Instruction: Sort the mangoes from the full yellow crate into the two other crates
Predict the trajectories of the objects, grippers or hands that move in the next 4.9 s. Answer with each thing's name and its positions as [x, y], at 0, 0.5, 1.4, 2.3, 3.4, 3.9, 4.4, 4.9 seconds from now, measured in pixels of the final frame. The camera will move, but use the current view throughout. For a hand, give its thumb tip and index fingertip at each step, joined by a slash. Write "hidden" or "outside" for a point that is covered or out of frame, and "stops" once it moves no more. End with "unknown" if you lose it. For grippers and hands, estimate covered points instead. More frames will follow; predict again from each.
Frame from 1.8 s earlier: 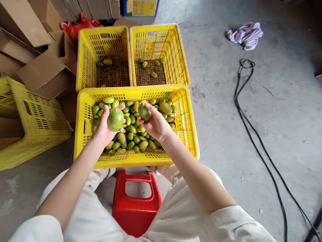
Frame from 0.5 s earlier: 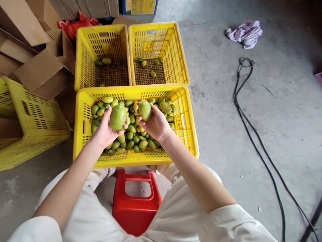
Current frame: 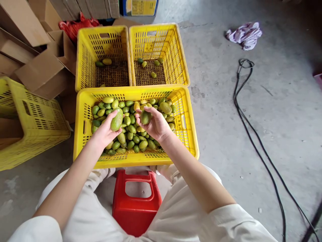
large green mango: [117, 120] [113, 118] [114, 118] [115, 118] [116, 118] [114, 118] [118, 118] [123, 122]
left hand: [119, 109]/[120, 112] [111, 104]/[118, 109] [114, 102]/[119, 111] [121, 112]/[120, 111] [115, 110]/[114, 111] [116, 113]/[113, 110] [122, 119]/[116, 107] [116, 118]/[122, 112]
right hand: [141, 106]/[145, 107] [150, 101]/[142, 99] [149, 99]/[146, 102] [147, 96]/[142, 107] [148, 98]/[142, 105] [146, 95]/[143, 105] [150, 93]/[145, 107] [153, 91]/[146, 107]

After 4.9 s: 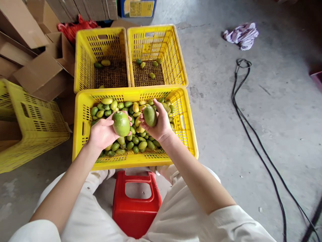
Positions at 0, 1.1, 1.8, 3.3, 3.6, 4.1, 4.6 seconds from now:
large green mango: [121, 124] [112, 123] [115, 122] [119, 120] [125, 123] [122, 122] [118, 120]
smaller green mango: [150, 116] [149, 117] [143, 117] [148, 114] [149, 113] [147, 115] [146, 117]
left hand: [115, 119]/[121, 113] [107, 99]/[117, 115] [109, 108]/[118, 113] [115, 109]/[122, 108] [126, 121]/[125, 112] [118, 112]/[125, 109] [119, 112]/[122, 114]
right hand: [151, 92]/[145, 108] [147, 99]/[143, 107] [138, 106]/[138, 105] [147, 97]/[140, 106] [147, 101]/[142, 106] [145, 103]/[143, 108] [141, 100]/[141, 107]

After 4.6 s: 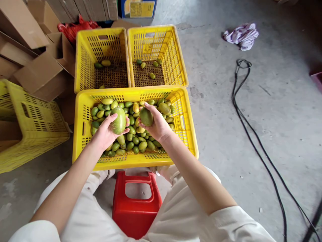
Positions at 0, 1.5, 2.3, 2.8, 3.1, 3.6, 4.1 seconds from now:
large green mango: [118, 120] [118, 130] [119, 121] [117, 122] [120, 124] [117, 124] [119, 121]
left hand: [119, 113]/[122, 114] [121, 112]/[120, 117] [121, 113]/[121, 108] [125, 115]/[122, 117] [116, 110]/[122, 113] [120, 110]/[121, 116] [114, 113]/[120, 112]

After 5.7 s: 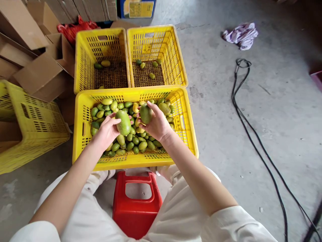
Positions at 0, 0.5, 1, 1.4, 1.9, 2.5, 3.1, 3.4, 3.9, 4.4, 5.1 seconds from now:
large green mango: [123, 123] [121, 123] [118, 124] [120, 122] [120, 119] [121, 118] [116, 119] [116, 122] [112, 121] [116, 122] [117, 121]
left hand: [122, 119]/[120, 112] [125, 117]/[124, 113] [119, 114]/[121, 113] [118, 113]/[125, 114] [117, 112]/[123, 114] [121, 114]/[121, 113] [118, 111]/[118, 110] [113, 106]/[120, 115] [109, 105]/[116, 113] [117, 110]/[119, 114] [112, 106]/[120, 115]
right hand: [143, 99]/[140, 108] [144, 99]/[138, 108] [139, 100]/[138, 108] [142, 101]/[138, 108] [140, 98]/[141, 110] [137, 103]/[140, 108] [144, 104]/[143, 106] [143, 108]/[140, 106] [139, 105]/[143, 108] [147, 104]/[147, 109] [144, 104]/[143, 110]

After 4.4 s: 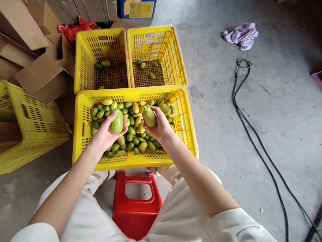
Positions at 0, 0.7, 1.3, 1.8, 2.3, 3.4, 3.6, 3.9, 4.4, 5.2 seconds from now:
smaller green mango: [149, 117] [147, 116] [146, 116] [145, 117] [145, 116] [145, 118] [145, 117] [143, 116] stops
left hand: [117, 110]/[119, 115] [112, 106]/[121, 115] [118, 111]/[119, 116] [113, 106]/[122, 116] [114, 111]/[124, 114] [113, 107]/[122, 117] [114, 111]/[122, 118] [114, 110]/[122, 116] [119, 112]/[126, 118] [110, 106]/[123, 116]
right hand: [147, 104]/[147, 109] [144, 105]/[144, 110] [144, 106]/[143, 110] [143, 105]/[142, 111] [145, 107]/[140, 111] [141, 106]/[141, 111] [142, 105]/[140, 112] [143, 105]/[138, 111] [138, 105]/[139, 111] [140, 106]/[137, 112]

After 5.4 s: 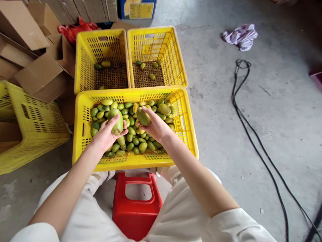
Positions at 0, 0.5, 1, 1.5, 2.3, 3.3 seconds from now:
large green mango: [116, 122] [120, 120] [118, 124] [117, 122] [115, 123] [105, 112]
smaller green mango: [143, 117] [143, 118] [143, 115] [144, 111] [143, 115] [151, 109]
left hand: [121, 111]/[121, 118] [119, 114]/[123, 114] [120, 114]/[122, 115] [115, 109]/[122, 116] [108, 110]/[122, 113] [101, 110]/[106, 108]
right hand: [138, 106]/[138, 111] [136, 107]/[137, 113] [136, 106]/[139, 111] [141, 102]/[138, 109] [142, 104]/[134, 106] [149, 97]/[147, 100]

